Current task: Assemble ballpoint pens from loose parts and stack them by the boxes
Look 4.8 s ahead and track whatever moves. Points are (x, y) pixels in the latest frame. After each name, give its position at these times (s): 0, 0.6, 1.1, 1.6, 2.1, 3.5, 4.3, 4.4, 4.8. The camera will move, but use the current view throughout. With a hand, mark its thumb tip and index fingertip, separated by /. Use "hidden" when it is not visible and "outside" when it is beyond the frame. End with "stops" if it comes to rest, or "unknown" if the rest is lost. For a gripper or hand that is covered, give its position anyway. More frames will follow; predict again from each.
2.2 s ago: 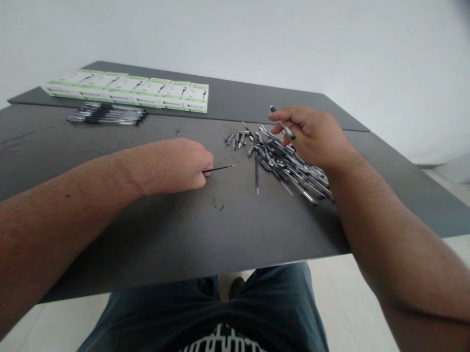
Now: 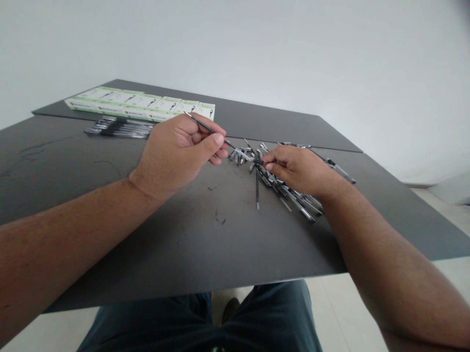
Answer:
thin black ink refill: (214, 133) (226, 152) (238, 162) (236, 172) (235, 174) (235, 176) stops
clear pen barrel with black grip: (260, 162) (257, 164) (255, 166) (249, 174) (248, 174) (249, 177) stops
left hand: (228, 135)/(223, 137) (238, 163)/(240, 151) (232, 172)/(236, 157) (231, 175)/(230, 178) (228, 177)/(226, 180) stops
right hand: (266, 165)/(259, 167) (265, 169)/(256, 170) (265, 170)/(255, 170) (260, 175)/(250, 177) (261, 178)/(257, 176) (256, 179)/(257, 181) (256, 181)/(256, 180) (256, 180)/(257, 183) (255, 180)/(257, 185)

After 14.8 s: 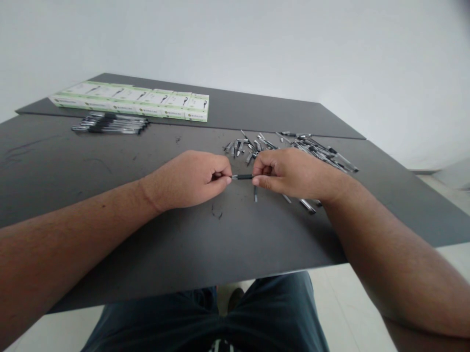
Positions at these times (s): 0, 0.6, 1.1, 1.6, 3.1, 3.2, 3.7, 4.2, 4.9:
clear pen barrel with black grip: (248, 177) (247, 176) (247, 178) (247, 178) (261, 138) stops
left hand: (226, 179)/(224, 183) (226, 179)/(223, 182) (226, 179)/(223, 183) (225, 180)/(223, 184) (225, 177)/(232, 164) (226, 176)/(233, 163) (233, 157)/(234, 151) (238, 154)/(233, 154) (242, 151)/(238, 155)
right hand: (253, 180)/(256, 181) (253, 180)/(255, 181) (252, 178)/(256, 184) (253, 181)/(254, 182) (266, 143)/(265, 150) (266, 143)/(265, 149) (265, 141)/(261, 146) stops

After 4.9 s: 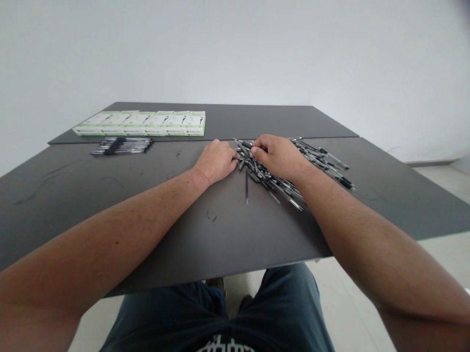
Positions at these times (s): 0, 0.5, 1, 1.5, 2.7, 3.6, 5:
clear pen barrel with black grip: (248, 145) (249, 146) (243, 158) (240, 168) (235, 174) (235, 177) (235, 179)
small silver pen tip cone: hidden hidden (214, 159) (221, 167) (226, 174) (227, 177) (227, 179)
left hand: (236, 159)/(233, 162) (221, 154)/(223, 155) (209, 164)/(209, 163) (218, 169)/(216, 167) (221, 176)/(221, 175) (223, 179)/(222, 179) (223, 181)/(222, 181)
right hand: (252, 149)/(251, 153) (253, 151)/(252, 156) (248, 163)/(247, 165) (246, 170)/(245, 171) (241, 176)/(240, 178) (241, 181)/(243, 180) (241, 180)/(246, 185)

